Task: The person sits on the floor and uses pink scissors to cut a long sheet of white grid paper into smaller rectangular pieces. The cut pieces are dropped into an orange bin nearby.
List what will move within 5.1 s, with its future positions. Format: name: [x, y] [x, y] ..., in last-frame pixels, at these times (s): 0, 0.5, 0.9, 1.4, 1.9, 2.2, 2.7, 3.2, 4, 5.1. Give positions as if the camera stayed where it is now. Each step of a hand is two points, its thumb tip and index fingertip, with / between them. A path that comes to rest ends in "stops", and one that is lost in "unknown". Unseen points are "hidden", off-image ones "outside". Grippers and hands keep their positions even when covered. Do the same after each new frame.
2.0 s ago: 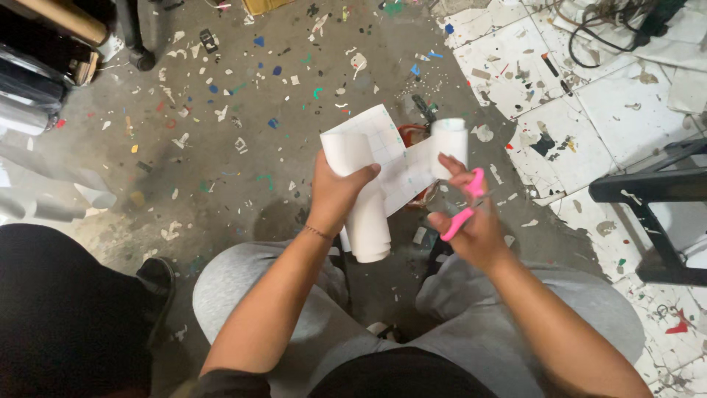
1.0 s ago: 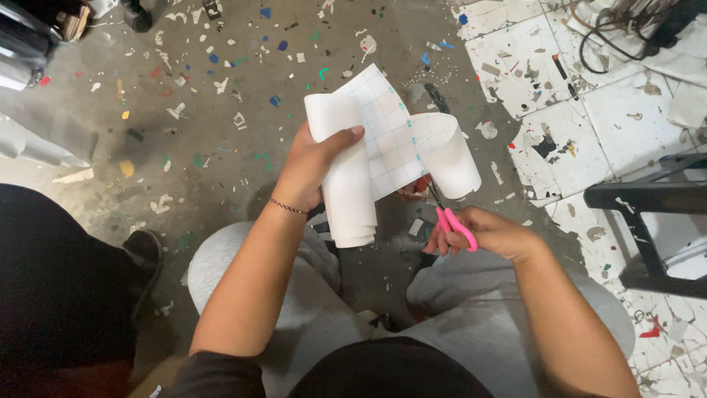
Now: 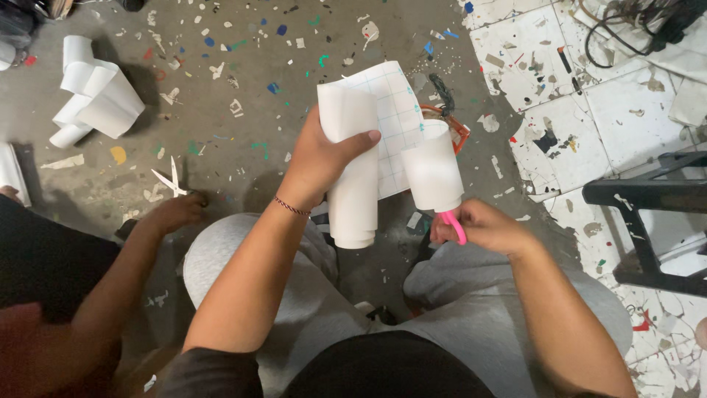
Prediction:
pink scissors: [451, 221] [452, 231] [465, 209] [472, 218] [470, 227] [463, 224] [469, 232] [469, 219] [482, 192] [370, 228]
large roll of white grid paper: [351, 161] [361, 155] [375, 182] [412, 212] [416, 182] [403, 174] [398, 180] [395, 182] [384, 173] hidden
strip of white grid paper: [433, 168] [447, 195] [438, 216] [451, 234] [457, 214] [458, 206] [475, 229] [463, 211] [458, 216] [348, 228]
left hand: [375, 135]/[359, 106] [392, 172]/[356, 93] [409, 207]/[369, 140] [418, 231]/[397, 163] [430, 210]/[391, 138] [416, 205]/[385, 136] [418, 204]/[390, 137] [418, 206]/[394, 138] [408, 187]/[379, 116] [355, 161]/[327, 117]
right hand: [440, 233]/[437, 236] [438, 232]/[444, 209] [439, 226]/[448, 201] [447, 224]/[467, 198] [452, 237]/[456, 216] [450, 239]/[452, 218] [452, 247]/[451, 224] [445, 236]/[452, 216] [457, 216]/[459, 200] [366, 228]/[371, 208]

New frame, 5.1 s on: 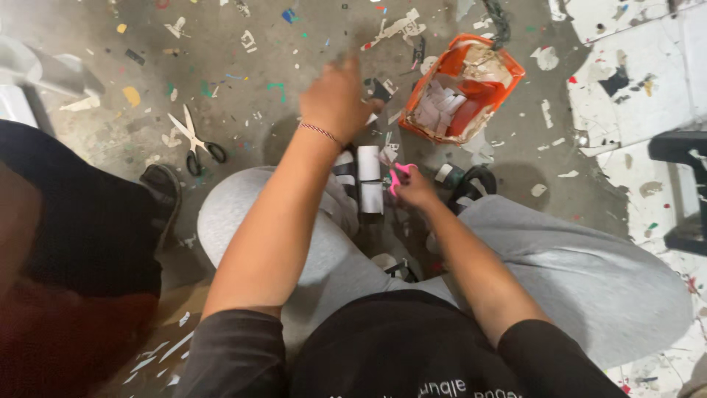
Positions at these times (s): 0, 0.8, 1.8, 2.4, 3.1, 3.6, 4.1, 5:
pink scissors: [393, 179] [369, 194] [521, 151] [563, 141] [645, 116] [634, 109] [623, 106] [506, 156]
strip of white grid paper: [370, 179] [366, 202] [473, 130] [486, 126] [477, 113] [463, 100] [461, 108] [427, 44]
orange bin: [462, 91] [448, 76] [506, 89] stops
left hand: [379, 106]/[349, 54] [405, 116]/[390, 83] [481, 165]/[461, 92] [463, 119]/[442, 68] [389, 90]/[417, 80] [367, 75]/[388, 68] [366, 74]/[388, 67] [328, 42]/[346, 29]
right hand: [389, 180]/[395, 158] [363, 194]/[366, 179] [481, 154]/[523, 135] [516, 138]/[566, 107] [582, 120]/[634, 80] [575, 110]/[614, 81] [575, 117]/[599, 86] [491, 188]/[472, 180]

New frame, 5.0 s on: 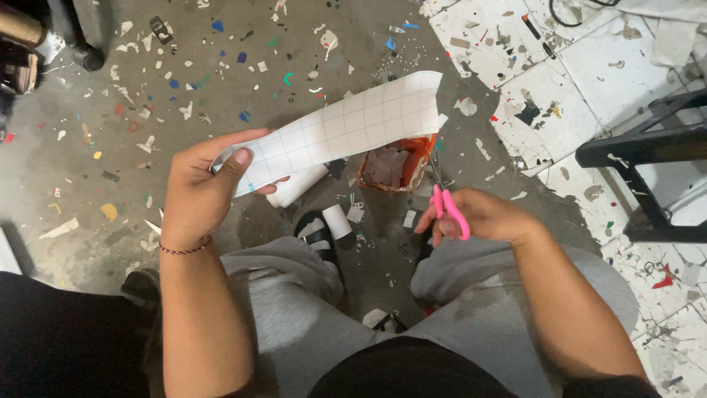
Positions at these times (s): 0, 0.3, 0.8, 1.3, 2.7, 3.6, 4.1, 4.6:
pink scissors: [443, 199] [422, 188] [423, 184] [422, 187] [427, 185] [431, 175] [428, 179] [437, 184]
strip of white grid paper: [337, 130] [336, 136] [334, 142] [333, 141] [339, 154] [347, 154] [343, 154] [348, 161]
left hand: [250, 150]/[264, 135] [255, 151]/[269, 134] [254, 154]/[269, 136] [254, 150]/[267, 133] [260, 162]/[280, 150] [274, 167]/[279, 153] [263, 165]/[271, 149] [269, 172]/[279, 158]
right hand: [436, 232]/[422, 226] [422, 200]/[411, 219] [420, 197]/[411, 218] [417, 206]/[414, 230] [424, 199]/[418, 224] [419, 190]/[413, 211] [420, 201]/[421, 215] [429, 191]/[421, 215]

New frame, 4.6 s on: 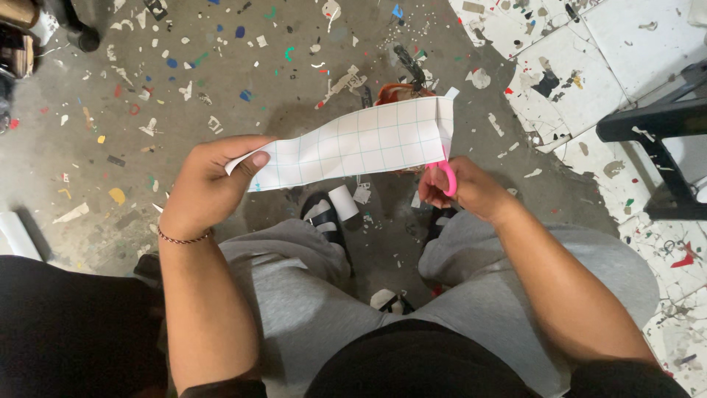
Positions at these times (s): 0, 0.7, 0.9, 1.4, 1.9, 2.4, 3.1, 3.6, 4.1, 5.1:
pink scissors: [444, 166] [445, 166] [433, 158] [426, 155] [428, 151] [433, 162] [520, 113] [456, 147] [463, 156] [478, 156]
strip of white grid paper: [348, 144] [350, 150] [345, 148] [349, 141] [309, 131] [387, 140] [394, 148] [388, 196] [412, 190] [405, 154]
left hand: [266, 157]/[276, 142] [270, 162]/[280, 149] [281, 154]/[292, 145] [295, 142]/[304, 135] [278, 127]/[284, 114] [355, 159]/[365, 131] [320, 147]/[328, 141] [348, 163]/[348, 147] [406, 204]/[397, 171] [427, 183]/[366, 138]
right hand: [435, 173]/[427, 198] [441, 173]/[435, 201] [433, 158]/[429, 183] [420, 168]/[430, 189] [422, 148]/[427, 182] [396, 174]/[440, 114] [480, 129]/[478, 120] [429, 159]/[436, 137] [435, 156]/[443, 147] [455, 155]/[476, 141]

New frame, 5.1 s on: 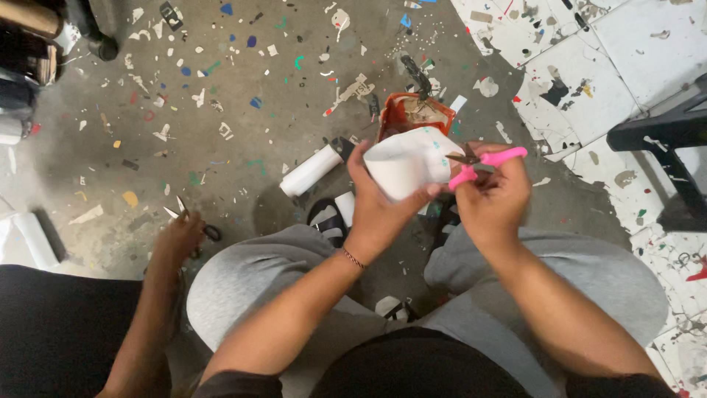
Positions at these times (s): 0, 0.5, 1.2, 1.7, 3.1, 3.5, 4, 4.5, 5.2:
pink scissors: [482, 165] [555, 145] [549, 173] [459, 165] [539, 116] [564, 128] [519, 138] [564, 140] [623, 166]
strip of white grid paper: [409, 161] [429, 142] [368, 156] [400, 154] [416, 126] [411, 127] [395, 145] [405, 153] [358, 148]
left hand: [430, 190]/[371, 145] [373, 165]/[345, 132] [370, 162]/[357, 133] [369, 175]/[373, 151] [347, 158]/[346, 126] [320, 152]/[325, 128] [307, 152]/[321, 129] [315, 165]/[319, 141] [312, 156]/[315, 135]
right hand: [459, 164]/[480, 150] [516, 136]/[539, 134] [491, 166]/[524, 151] [416, 164]/[455, 144] [505, 122]/[523, 106] [510, 126]/[556, 96] [480, 156]/[510, 84] [508, 150]/[548, 82] [550, 135]/[585, 131]

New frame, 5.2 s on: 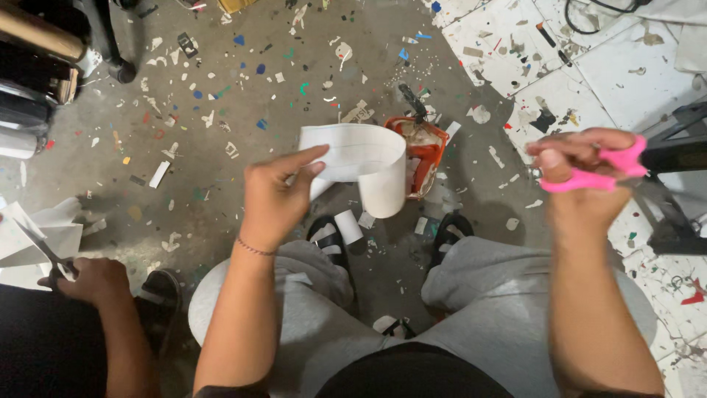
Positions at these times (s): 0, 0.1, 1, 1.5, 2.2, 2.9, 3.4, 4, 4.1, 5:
pink scissors: [613, 175] [552, 203] [594, 266] [619, 279] [617, 293] [536, 127] [545, 127] [467, 163] [461, 162] [468, 188]
strip of white grid paper: [362, 160] [384, 164] [589, 259] [529, 246] [509, 237] [394, 136] [414, 150] [394, 198] [390, 202] [380, 188]
left hand: [318, 168]/[321, 148] [346, 175]/[354, 158] [527, 241]/[538, 229] [471, 225]/[478, 215] [444, 210]/[454, 195] [316, 147]/[312, 126] [310, 156]/[311, 145] [407, 212]/[422, 150] [398, 206]/[415, 164] [413, 206]/[402, 166]
right hand: [543, 147]/[575, 143] [492, 191]/[527, 182] [544, 278]/[574, 233] [566, 276]/[600, 262] [564, 290]/[602, 275] [497, 140]/[520, 110] [503, 136]/[545, 113] [441, 174]/[463, 153] [435, 173]/[458, 150] [444, 212]/[435, 168]

